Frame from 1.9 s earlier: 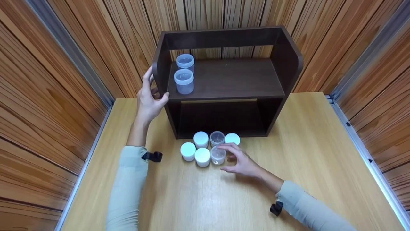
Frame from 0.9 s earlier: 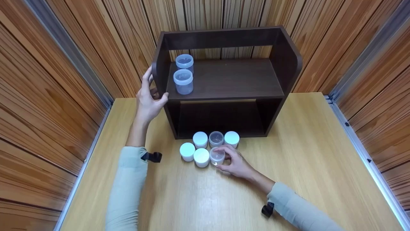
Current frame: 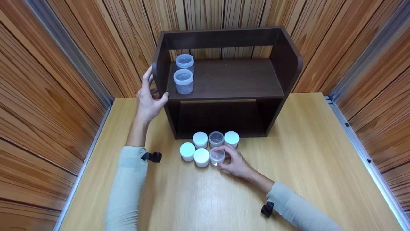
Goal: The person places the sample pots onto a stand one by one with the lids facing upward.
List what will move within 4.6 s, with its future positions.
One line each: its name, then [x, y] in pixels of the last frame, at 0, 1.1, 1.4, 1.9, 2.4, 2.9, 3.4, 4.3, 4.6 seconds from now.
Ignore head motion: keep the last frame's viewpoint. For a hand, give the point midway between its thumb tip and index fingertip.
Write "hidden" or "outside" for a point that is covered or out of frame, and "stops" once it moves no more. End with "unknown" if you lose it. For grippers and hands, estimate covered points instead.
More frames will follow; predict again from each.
clear plastic sample pot: [217, 156] [220, 156] [221, 153] [222, 144] [225, 129] [225, 114] [223, 98] [218, 67] [214, 61]
right hand: [218, 159] [221, 158] [222, 155] [223, 147] [227, 132] [227, 116] [225, 100] [220, 69] [216, 61]

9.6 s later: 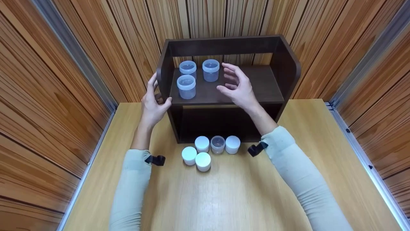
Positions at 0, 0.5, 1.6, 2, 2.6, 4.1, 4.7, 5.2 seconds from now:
clear plastic sample pot: [217, 145] [217, 145] [217, 145] [217, 145] [217, 145] [216, 150] [214, 153] [214, 154]
right hand: [223, 77] [226, 86] [233, 122] [229, 131] [221, 135] [215, 147] [214, 156] [214, 157]

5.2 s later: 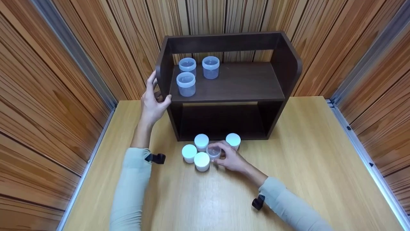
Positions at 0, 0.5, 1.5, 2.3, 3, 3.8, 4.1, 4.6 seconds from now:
clear plastic sample pot: [214, 152] [214, 153] [216, 153] [216, 139] [220, 112] [220, 87] [216, 81] [213, 81]
right hand: [214, 155] [215, 155] [215, 155] [217, 142] [222, 114] [222, 87] [217, 82] [214, 82]

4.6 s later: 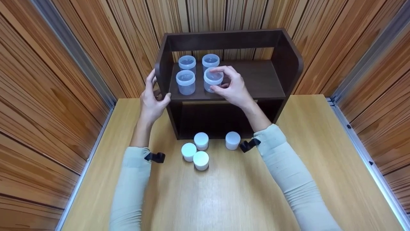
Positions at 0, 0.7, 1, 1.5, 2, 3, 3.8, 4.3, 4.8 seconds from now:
right hand: [214, 80] [213, 80] [213, 81] [214, 81] [221, 83] [234, 106] [238, 130] [237, 138] [235, 140]

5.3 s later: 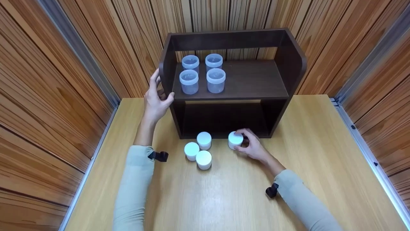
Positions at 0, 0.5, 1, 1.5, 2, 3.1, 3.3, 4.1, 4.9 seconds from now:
white plastic sample pot: [235, 140] [235, 140] [235, 138] [236, 134] [236, 130] [243, 102] [244, 93] [247, 63] [241, 60]
right hand: [237, 142] [238, 143] [238, 141] [239, 137] [240, 134] [246, 106] [248, 96] [250, 64] [245, 60]

